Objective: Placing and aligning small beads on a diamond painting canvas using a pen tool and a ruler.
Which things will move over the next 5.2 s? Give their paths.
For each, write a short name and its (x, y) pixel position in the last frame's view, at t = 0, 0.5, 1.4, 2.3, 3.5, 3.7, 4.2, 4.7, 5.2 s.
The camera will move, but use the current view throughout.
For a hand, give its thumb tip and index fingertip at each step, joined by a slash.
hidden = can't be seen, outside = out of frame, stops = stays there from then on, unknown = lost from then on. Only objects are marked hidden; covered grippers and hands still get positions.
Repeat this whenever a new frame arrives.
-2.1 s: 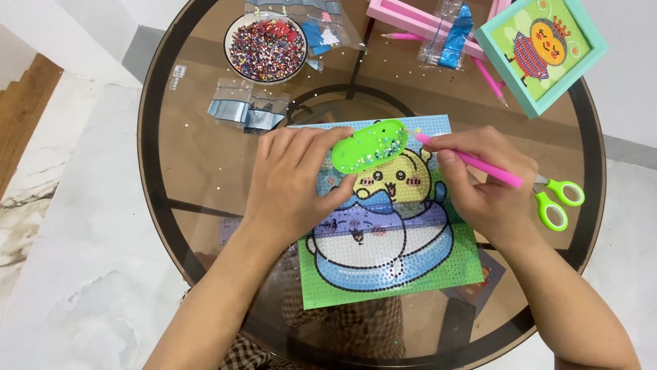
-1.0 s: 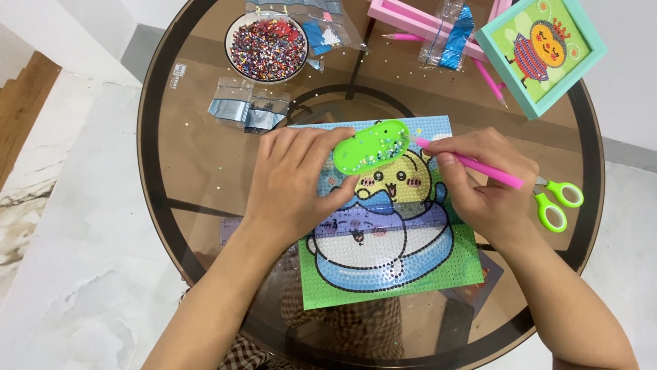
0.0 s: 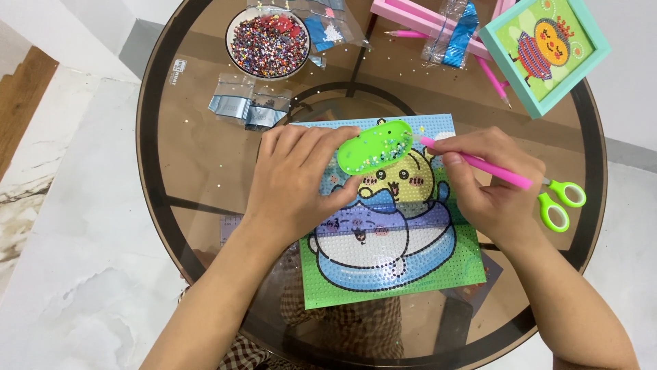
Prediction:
green bead tray: (375, 147) (367, 150) (373, 153) (366, 171) (366, 171) (366, 171) (375, 165) stops
pink diamond painting pen: (473, 161) (626, 270) (523, 280) (537, 223) (597, 225) (614, 186) (439, 170) (434, 176) (433, 176)
left hand: (354, 172)/(352, 127) (349, 172)/(346, 129) (354, 173)/(354, 131) (352, 188)/(343, 129) (312, 231)/(326, 187) (360, 191)/(353, 116) (368, 179)/(363, 140) (361, 182)/(366, 142) (362, 181)/(367, 141)
right hand: (447, 156)/(440, 144) (642, 273)/(612, 269) (497, 278)/(489, 278) (496, 219)/(513, 209) (572, 202)/(580, 198) (557, 157)/(564, 127) (402, 171)/(396, 170) stops

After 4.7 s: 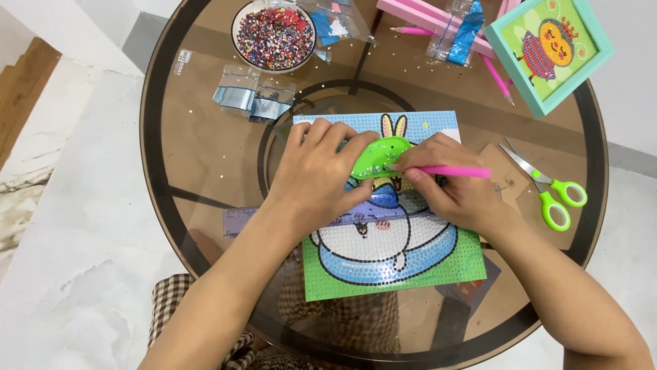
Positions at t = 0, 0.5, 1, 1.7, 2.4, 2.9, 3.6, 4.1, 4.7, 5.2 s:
green bead tray: (379, 158) (379, 157) (378, 159) (377, 159) (388, 169) (392, 169) (390, 177) stops
pink diamond painting pen: (439, 171) (438, 170) (446, 165) (450, 145) (529, 155) (516, 170) (476, 182) (472, 181) stops
left hand: (366, 176)/(373, 135) (366, 175)/(374, 135) (366, 177)/(374, 136) (366, 177)/(372, 135) (386, 197)/(381, 148) (381, 198)/(385, 149) (382, 200)/(388, 155) stops
right hand: (406, 166)/(396, 166) (405, 166)/(398, 167) (410, 157)/(400, 153) (414, 146)/(414, 151) (494, 143)/(490, 139) (467, 161)/(463, 157) (423, 183)/(423, 181) stops

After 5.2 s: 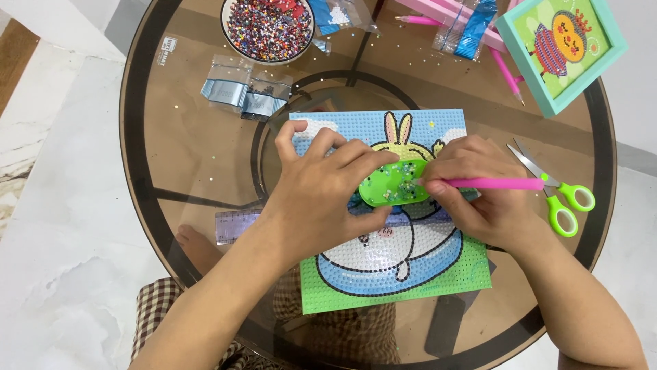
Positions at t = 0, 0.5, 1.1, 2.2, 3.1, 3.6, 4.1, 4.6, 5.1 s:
green bead tray: (395, 183) (395, 183) (391, 176) (390, 170) (391, 169) (391, 170) (390, 171) (380, 165) (368, 159)
pink diamond painting pen: (479, 183) (476, 187) (495, 191) (551, 268) (555, 274) (548, 276) (546, 276) (585, 279) (633, 295)
left hand: (386, 204)/(393, 157) (385, 203)/(392, 157) (380, 200)/(384, 151) (376, 196)/(379, 150) (379, 198)/(384, 150) (379, 198)/(383, 150) (378, 198)/(382, 151) (372, 195)/(371, 150) (364, 216)/(357, 160)
right hand: (424, 184)/(427, 182) (422, 188)/(425, 186) (434, 189)/(440, 190) (507, 256)/(502, 259) (508, 261)/(505, 262) (500, 261)/(498, 263) (497, 261)/(495, 262) (545, 260)/(540, 261) (604, 265)/(587, 259)

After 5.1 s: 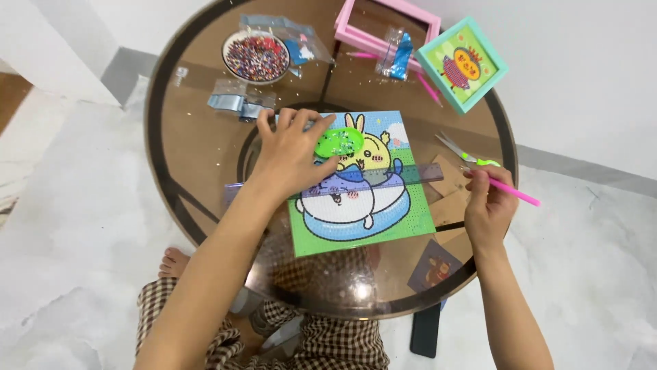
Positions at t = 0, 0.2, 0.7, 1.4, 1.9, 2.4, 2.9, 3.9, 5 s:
pink diamond painting pen: (500, 185) (499, 186) (506, 191) (497, 194) (494, 185) (479, 182) (483, 192) (462, 211) (411, 112)
clear purple ruler: (335, 183) (335, 183) (335, 183) (335, 183) (344, 179) (343, 172) (351, 175) (357, 207) (349, 134)
left hand: (337, 157)/(330, 118) (336, 164)/(327, 123) (317, 150)/(312, 110) (322, 170)/(320, 129) (365, 193)/(376, 164) (365, 189)/(374, 170) (353, 175)/(362, 159) (284, 225)/(306, 200) (346, 137)/(351, 105)
right hand: (482, 169)/(475, 171) (482, 170)/(474, 171) (490, 179)/(481, 180) (478, 182)/(472, 182) (468, 170)/(463, 173) (451, 171)/(447, 171) (458, 176)/(454, 172) (442, 214)/(442, 199) (390, 110)/(387, 107)

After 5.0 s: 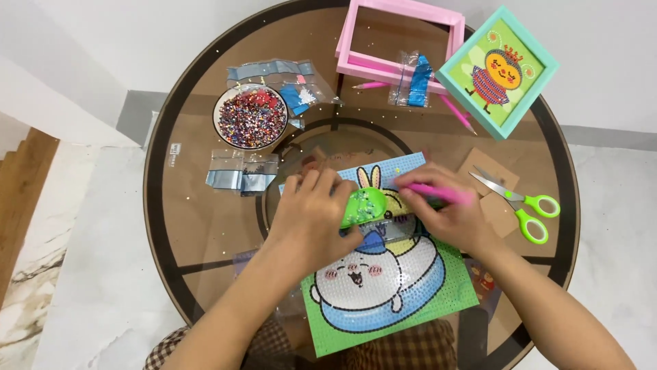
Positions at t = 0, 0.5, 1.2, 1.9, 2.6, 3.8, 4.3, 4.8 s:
green bead tray: (357, 208) (357, 208) (357, 210) (358, 210) (359, 210) (337, 230) (337, 230) (347, 204)
pink diamond painting pen: (431, 191) (417, 189) (546, 215) (507, 299) (549, 302) (533, 310) (505, 212) (439, 194)
clear purple ruler: (359, 236) (359, 236) (359, 236) (359, 236) (359, 236) (374, 313) (362, 238) (358, 240)
left hand: (351, 225)/(352, 188) (348, 221)/(349, 187) (354, 232)/(354, 190) (356, 227)/(351, 183) (352, 226)/(351, 183) outside/(285, 346) (269, 309)/(275, 259) (344, 223)/(334, 186)
right hand: (402, 189)/(398, 187) (392, 195)/(387, 198) (504, 219)/(483, 213) (472, 291)/(467, 290) (512, 289)/(505, 287) (485, 313)/(508, 289) (468, 231)/(485, 194) (415, 183)/(402, 166)

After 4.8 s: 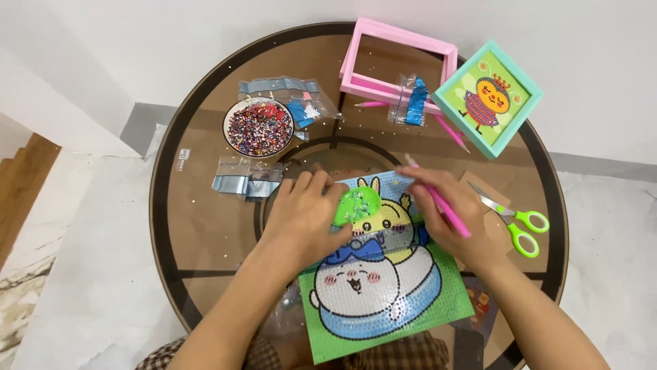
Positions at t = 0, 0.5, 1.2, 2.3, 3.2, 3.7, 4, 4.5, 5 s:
green bead tray: (353, 206) (351, 200) (350, 201) (350, 203) (359, 206) (363, 211) (375, 228) stops
pink diamond painting pen: (438, 198) (417, 206) (413, 207) (472, 201) (513, 296) (573, 303) (544, 273) (550, 306) (518, 229)
clear purple ruler: (361, 246) (361, 246) (361, 246) (361, 246) (361, 246) (361, 246) (361, 246) (389, 308) (375, 254)
left hand: (348, 225)/(339, 191) (346, 217)/(341, 189) (347, 218)/(340, 186) (345, 222)/(344, 179) (348, 222)/(349, 184) (354, 231)/(352, 188) (300, 295)/(325, 259) outside/(302, 347) (310, 315)/(315, 270)
right hand: (416, 188)/(405, 172) (388, 200)/(382, 208) (385, 203)/(380, 209) (440, 196)/(432, 195) (483, 281)/(474, 287) (553, 285)/(535, 275) (512, 258)/(525, 253) (502, 311)/(522, 300) (482, 232)/(500, 217)

